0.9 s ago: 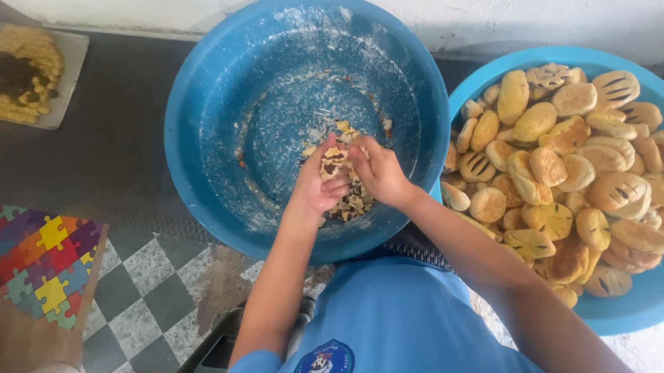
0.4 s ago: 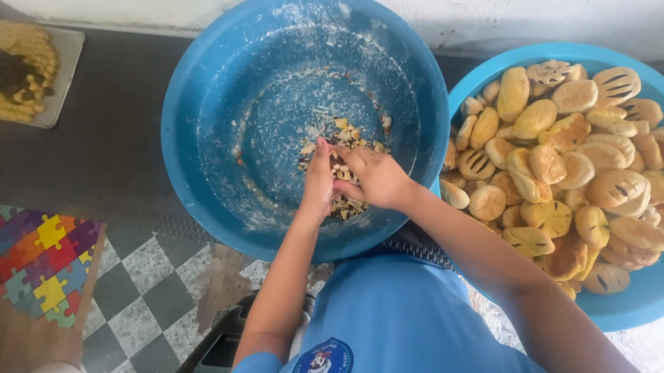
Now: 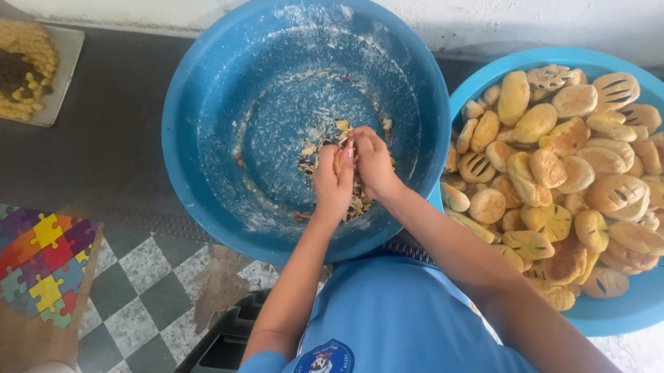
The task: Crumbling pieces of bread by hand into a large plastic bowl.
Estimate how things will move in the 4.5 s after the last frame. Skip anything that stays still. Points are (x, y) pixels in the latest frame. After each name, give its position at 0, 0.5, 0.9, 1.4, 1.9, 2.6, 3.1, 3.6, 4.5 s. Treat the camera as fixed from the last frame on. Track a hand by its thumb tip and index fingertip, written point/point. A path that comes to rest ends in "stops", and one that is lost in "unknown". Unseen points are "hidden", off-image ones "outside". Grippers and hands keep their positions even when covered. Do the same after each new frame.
bread piece with dark filling: (343, 160) (329, 161) (341, 158) (343, 157) (337, 169) (335, 173) hidden hidden hidden
oval golden bread roll: (486, 131) (486, 131) (486, 131) (486, 131) (486, 131) (486, 131) (486, 131) (444, 142) (375, 162)
left hand: (348, 152)/(344, 156) (320, 151)/(326, 161) (342, 147)/(350, 160) (336, 142)/(345, 151) (347, 164)/(343, 153) (330, 151)/(338, 167) (328, 176)/(324, 157) (339, 171)/(332, 175) (379, 182)/(363, 162)
right hand: (359, 138)/(347, 138) (344, 167)/(343, 123) (346, 163)/(342, 153) (366, 162)/(341, 137) (343, 174)/(338, 158) (344, 172)/(340, 176) (388, 147)/(381, 135) (466, 152)/(466, 120) (368, 154)/(377, 146)

